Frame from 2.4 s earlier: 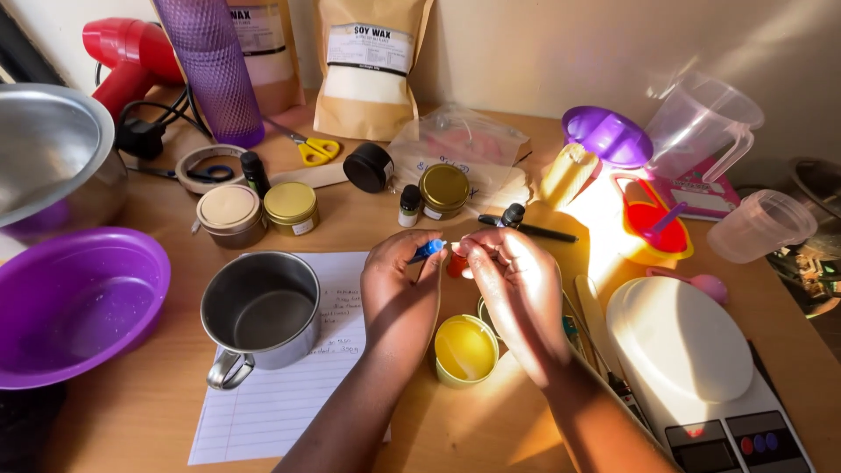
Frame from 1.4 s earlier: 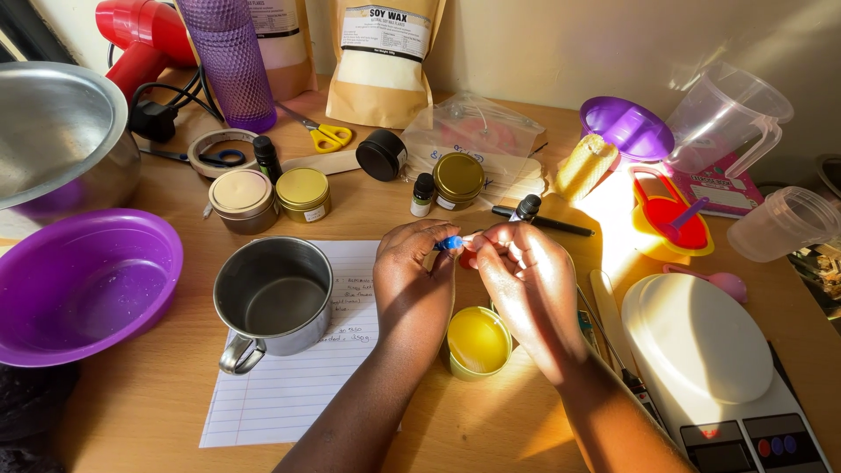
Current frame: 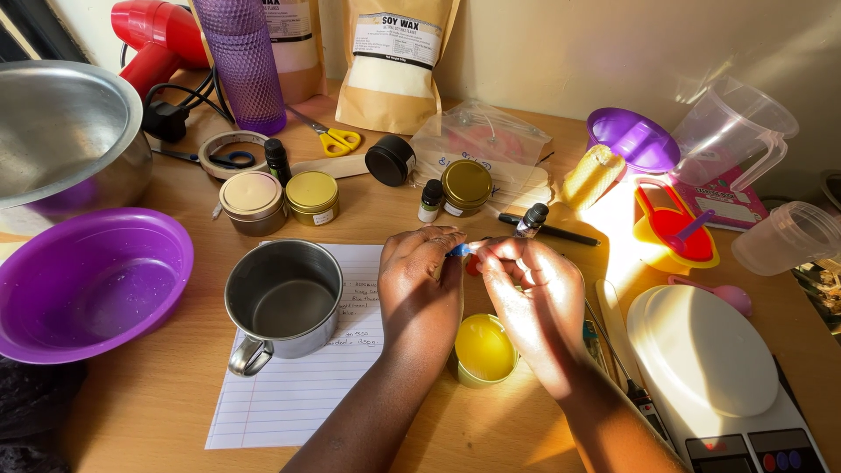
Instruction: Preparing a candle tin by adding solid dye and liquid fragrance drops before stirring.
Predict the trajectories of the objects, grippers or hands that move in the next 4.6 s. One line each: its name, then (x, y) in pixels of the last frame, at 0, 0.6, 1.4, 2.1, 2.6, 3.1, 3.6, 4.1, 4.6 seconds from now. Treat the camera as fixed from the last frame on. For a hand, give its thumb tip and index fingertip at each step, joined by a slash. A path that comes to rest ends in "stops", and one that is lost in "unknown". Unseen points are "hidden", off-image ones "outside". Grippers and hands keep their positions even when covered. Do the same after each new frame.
small blue dye bottle: (457, 251) (465, 248) (474, 257) (475, 251) (483, 254) (480, 254) stops
left hand: (459, 253)/(463, 236) (464, 249)/(467, 234) (469, 259)/(478, 251) (469, 253)/(479, 245) (483, 257)/(488, 244) (458, 259)/(483, 241) (470, 257)/(484, 234) (468, 259)/(479, 235) (457, 254)/(482, 238)
right hand: (487, 259)/(481, 255) (504, 246)/(494, 252) (499, 249)/(498, 264) (500, 253)/(494, 266) (501, 248)/(500, 262) (498, 250)/(495, 273) (498, 246)/(497, 271) (500, 243)/(493, 266) (499, 245)/(498, 272)

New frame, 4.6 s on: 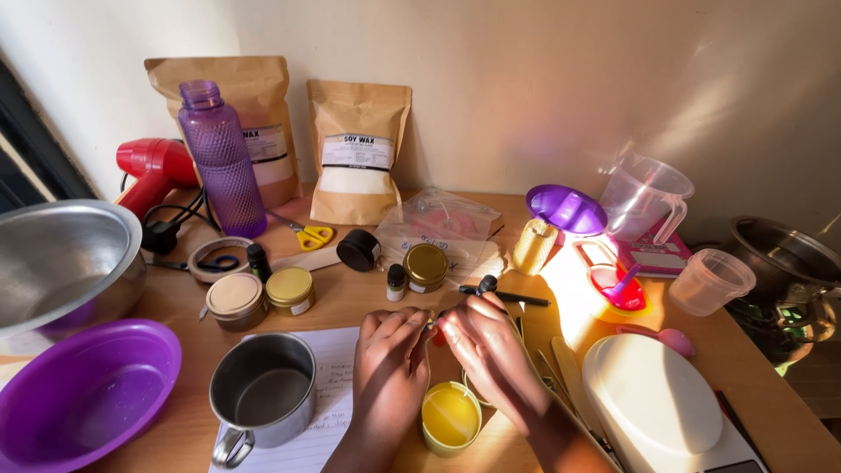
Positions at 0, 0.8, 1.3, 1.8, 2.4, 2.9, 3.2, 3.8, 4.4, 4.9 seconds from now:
small blue dye bottle: (431, 325) (430, 323) (414, 317) (417, 320) (432, 328) (427, 328) (428, 328) (417, 324) stops
left hand: (415, 330)/(434, 314) (424, 327)/(437, 306) (419, 321)/(423, 307) (428, 320)/(427, 310) (446, 335)/(443, 321) (435, 330)/(444, 324) (436, 326)/(444, 316) (424, 322)/(428, 311) stops
right hand: (446, 318)/(451, 342) (452, 310)/(458, 338) (489, 291)/(484, 316) (459, 313)/(471, 319) (470, 310)/(464, 303) (476, 303)/(470, 281) (474, 309)/(473, 301) (449, 328)/(448, 316) (445, 328)/(442, 327) (449, 327)/(447, 324)

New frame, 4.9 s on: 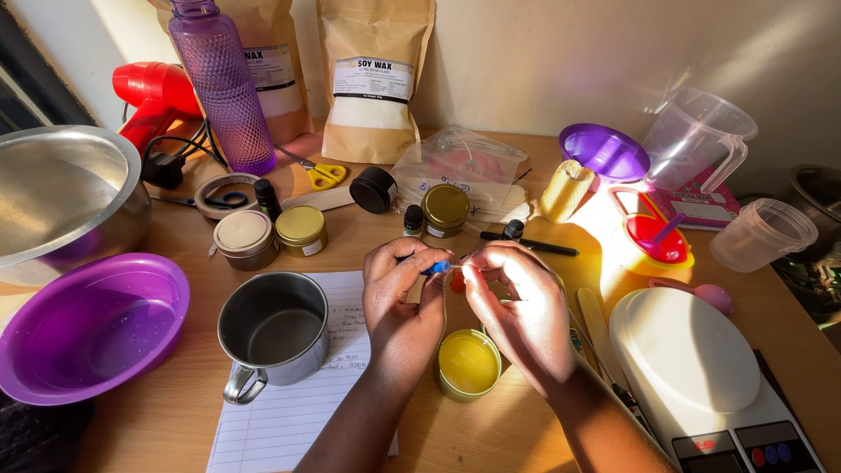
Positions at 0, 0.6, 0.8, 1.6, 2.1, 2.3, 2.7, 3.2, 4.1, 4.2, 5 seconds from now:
small blue dye bottle: (438, 267) (435, 270) (421, 265) (446, 271) (453, 271) (455, 272) (423, 271) (431, 275) (448, 286) stops
left hand: (442, 265)/(448, 254) (436, 265)/(449, 260) (429, 266)/(448, 260) (447, 259)/(449, 238) (442, 263)/(457, 241) (452, 261)/(458, 243) (419, 250)/(438, 252) (437, 252)/(451, 273) (425, 256)/(430, 311) (424, 257)/(438, 314) (415, 258)/(447, 314)
right hand: (472, 270)/(469, 266) (468, 275)/(464, 274) (469, 272)/(461, 275) (507, 233)/(496, 256) (494, 240)/(488, 246) (473, 266)/(474, 263) (465, 285)/(463, 285) (478, 283)/(477, 283) (467, 262)/(470, 297) (462, 261)/(471, 301) (476, 255)/(457, 287)

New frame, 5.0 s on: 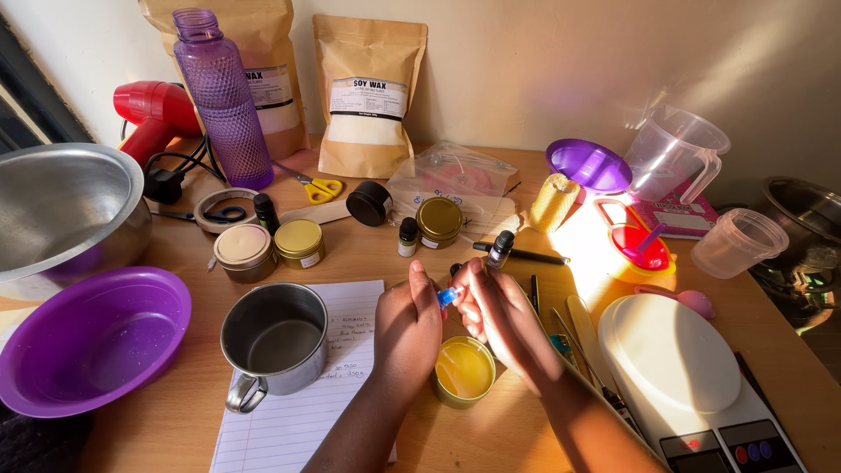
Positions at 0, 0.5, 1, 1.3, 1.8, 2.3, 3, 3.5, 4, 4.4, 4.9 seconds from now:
small blue dye bottle: (447, 297) (443, 302) (450, 293) (445, 298) (445, 292) (450, 299) (447, 299) (455, 294) (451, 299) (448, 296) (447, 274)
left hand: (415, 269)/(445, 322) (422, 270)/(442, 324) (439, 268)/(432, 310) (420, 266)/(435, 309) (417, 262)/(443, 298) (429, 265)/(443, 312) (427, 268)/(426, 316) (437, 268)/(427, 313) (434, 272)/(432, 310) (419, 263)/(430, 309) (428, 262)/(438, 287)
right hand: (472, 265)/(454, 296) (452, 284)/(457, 302) (461, 269)/(472, 305) (464, 278)/(458, 307) (475, 260)/(463, 292) (464, 270)/(466, 310) (462, 275)/(476, 310) (467, 268)/(480, 304) (466, 272)/(477, 309) (483, 263)/(473, 310) (479, 262)/(460, 294)

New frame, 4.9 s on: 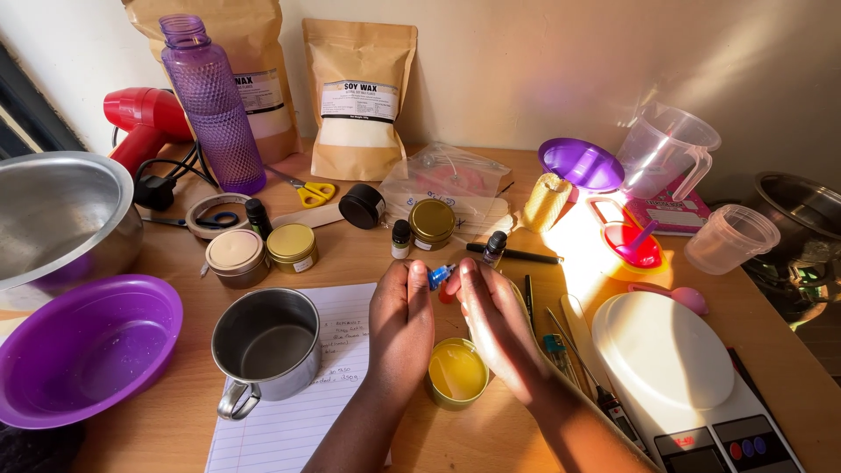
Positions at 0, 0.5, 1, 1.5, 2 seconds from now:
small blue dye bottle: (438, 276) (451, 283) (460, 287) (455, 289) (389, 269)
left hand: (418, 264)/(429, 289) (467, 289)/(460, 275) (463, 298)/(456, 275) (464, 296)/(459, 293) (394, 263)/(393, 269)
right hand: (470, 263)/(451, 295) (476, 246)/(488, 292) (481, 253)/(498, 288) (477, 255)/(499, 290) (437, 223)/(424, 256)

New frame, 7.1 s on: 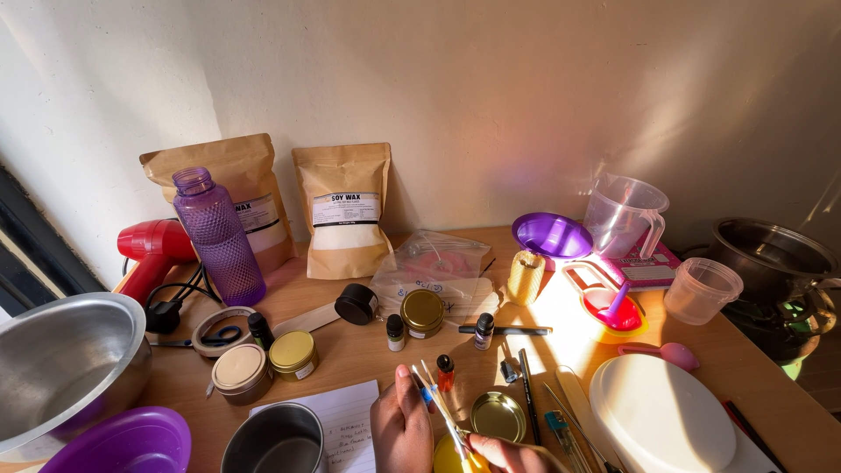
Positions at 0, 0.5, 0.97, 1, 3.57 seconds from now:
left hand: (400, 371)/(430, 412) (405, 372)/(428, 412) (404, 370)/(431, 413) (404, 371)/(432, 412) (402, 374)/(415, 423)

